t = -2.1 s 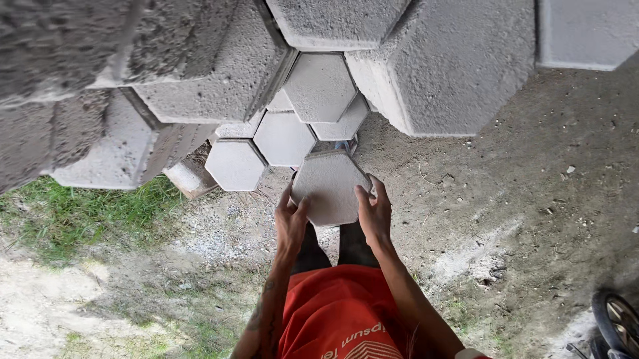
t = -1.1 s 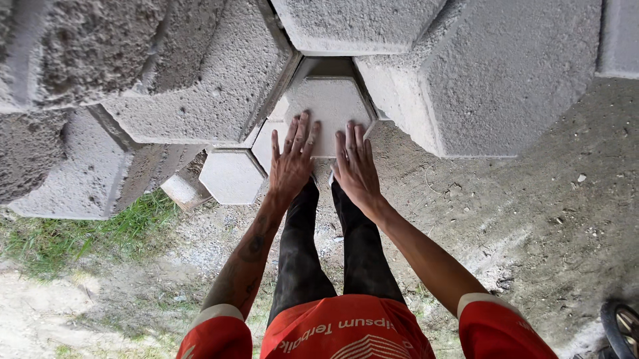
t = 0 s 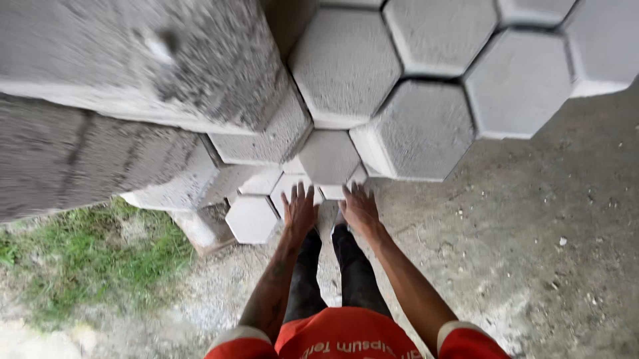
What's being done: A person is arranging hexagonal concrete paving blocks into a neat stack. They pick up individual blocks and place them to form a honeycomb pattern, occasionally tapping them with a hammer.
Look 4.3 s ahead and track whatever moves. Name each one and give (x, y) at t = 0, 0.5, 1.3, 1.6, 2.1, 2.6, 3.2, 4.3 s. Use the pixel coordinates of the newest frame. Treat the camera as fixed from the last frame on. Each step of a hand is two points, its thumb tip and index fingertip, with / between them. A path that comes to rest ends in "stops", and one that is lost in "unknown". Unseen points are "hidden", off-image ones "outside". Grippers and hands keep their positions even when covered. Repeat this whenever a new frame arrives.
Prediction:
hexagonal concrete paving block: (120, 45) (120, 45) (120, 45) (120, 45) (120, 45) outside (139, 60) (178, 116)
left hand: (319, 207)/(313, 186) (300, 287)/(291, 266) (104, 225)/(95, 178) (79, 190)/(72, 145) outside/(17, 116) (19, 212)/(36, 137) (47, 175)/(26, 139) (111, 219)/(47, 172)
right hand: (341, 202)/(342, 186) (350, 261)/(356, 243) (186, 158)/(187, 39) (167, 116)/outside (155, 90)/(146, 61) outside (269, 135)/(290, 59) (197, 151)/(235, 18)

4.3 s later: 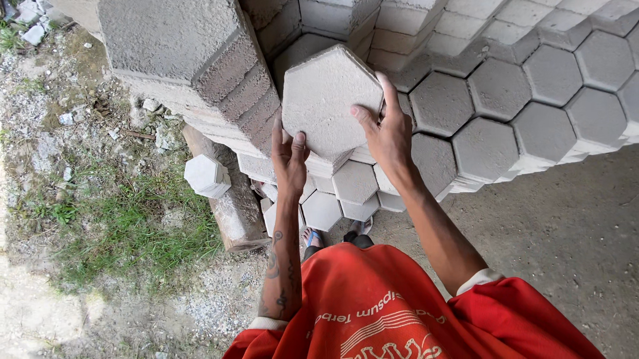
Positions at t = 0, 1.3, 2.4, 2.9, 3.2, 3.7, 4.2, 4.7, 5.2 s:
hexagonal concrete paving block: (332, 102) (369, 242) (358, 188) (356, 190) (356, 188) (358, 181) stops
left hand: (298, 133)/(278, 111) (355, 238)/(344, 222) (347, 183)/(340, 173) (343, 203)/(351, 190) (342, 196)/(353, 186) (344, 188)/(354, 178) (357, 221)/(350, 205) (315, 251)/(308, 245) (327, 221)/(326, 212)
right hand: (357, 105)/(379, 73) (395, 247)/(403, 240) (373, 191)/(381, 186) (353, 207)/(361, 190) (356, 202)/(362, 188) (358, 198)/(363, 181) (356, 212)/(360, 202) (379, 264)/(384, 251) (386, 226)/(394, 217)

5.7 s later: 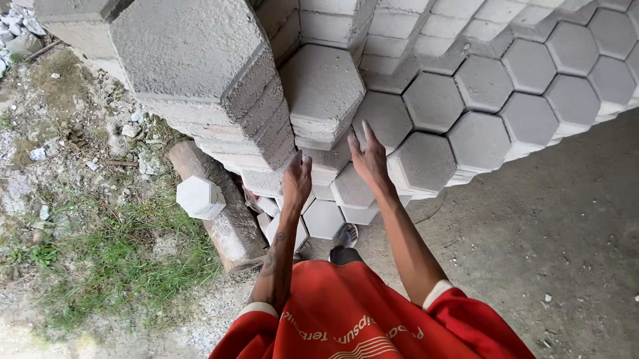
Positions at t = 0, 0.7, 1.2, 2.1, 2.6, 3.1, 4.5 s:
hexagonal concrete paving block: (321, 82) (318, 82) (323, 92) (334, 101) (339, 105) (340, 109) (369, 190)
left hand: (309, 157)/(304, 152) (312, 126)/(317, 139) (329, 130)/(303, 126) (336, 137)/(310, 132) (322, 129)/(295, 119) (323, 135)/(301, 119) (356, 193)/(344, 183)
right hand: (351, 134)/(364, 119) (354, 74)/(360, 65) (363, 96)/(373, 91) (366, 90)/(365, 89) (362, 89)/(372, 74) (362, 101)/(374, 87) (385, 197)/(390, 195)

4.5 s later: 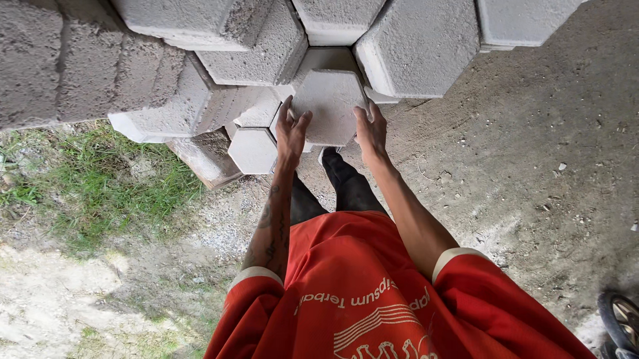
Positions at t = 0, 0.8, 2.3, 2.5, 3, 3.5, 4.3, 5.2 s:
hexagonal concrete paving block: (327, 107) (330, 107) (294, 101) stops
hexagonal concrete paving block: (180, 15) (180, 15) (180, 15) outside outside outside (313, 123) (330, 106)
left hand: (309, 113)/(291, 94) (309, 144)/(320, 114) (291, 144)/(277, 137) (243, 139)/(237, 126) (134, 60)/(114, 49) (152, 66)/(152, 47) (278, 144)/(253, 121) (313, 131)/(299, 95)
right hand: (358, 106)/(368, 98) (341, 144)/(342, 115) outside outside (220, 47)/(256, 46) outside (358, 128)/(365, 102) (348, 142)/(365, 107)

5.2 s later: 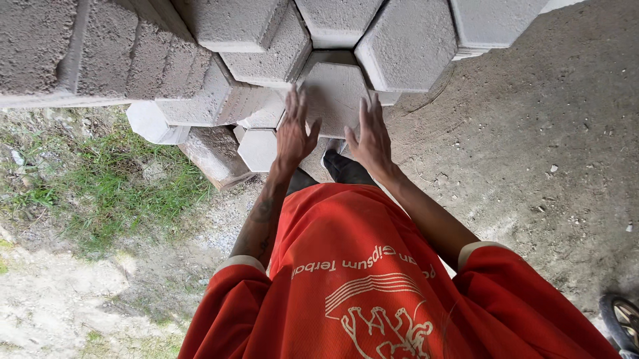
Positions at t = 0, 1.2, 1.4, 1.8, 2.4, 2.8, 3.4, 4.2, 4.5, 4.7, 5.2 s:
hexagonal concrete paving block: (332, 100) (324, 88) stops
left hand: (317, 118)/(306, 87) (324, 126)/(319, 96) (291, 107)/(279, 89) (200, 93)/(193, 76) (159, 74)/(181, 75) (154, 66)/(174, 65) (155, 65)/(178, 69) (154, 66)/(171, 56) (189, 76)/(203, 65) (190, 78)/(206, 69) (189, 82)/(206, 74)
right hand: (348, 128)/(362, 97) (345, 128)/(351, 95) (330, 96)/(330, 70) (230, 27)/outside outside outside outside (193, 1)/outside (215, 5)/outside (209, 0)/outside (186, 23)/outside

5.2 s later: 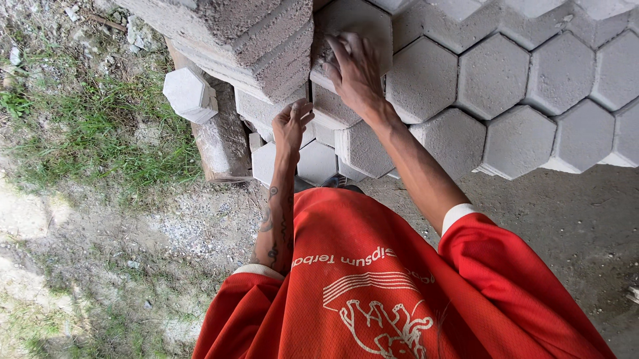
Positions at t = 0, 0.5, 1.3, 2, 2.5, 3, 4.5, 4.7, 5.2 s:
hexagonal concrete paving block: (351, 42) (351, 42) (351, 42) (351, 42) (351, 42) (349, 44) (348, 156) (349, 189) (366, 187)
left hand: (297, 101)/(308, 101) (299, 105)/(309, 105) (296, 108)/(307, 105) (232, 155)/(240, 148) (260, 139)/(267, 134) (290, 129)/(299, 126) (325, 160)/(314, 149) (321, 192)/(318, 174) (342, 187)/(340, 170)
right hand: (326, 65)/(329, 38) (317, 63)/(324, 45) (321, 71)/(325, 62) (247, 152)/(248, 149) (339, 121)/(339, 113) (378, 55)/(375, 46) (385, 165)/(392, 155) (386, 213)/(394, 199) (404, 213)/(407, 203)

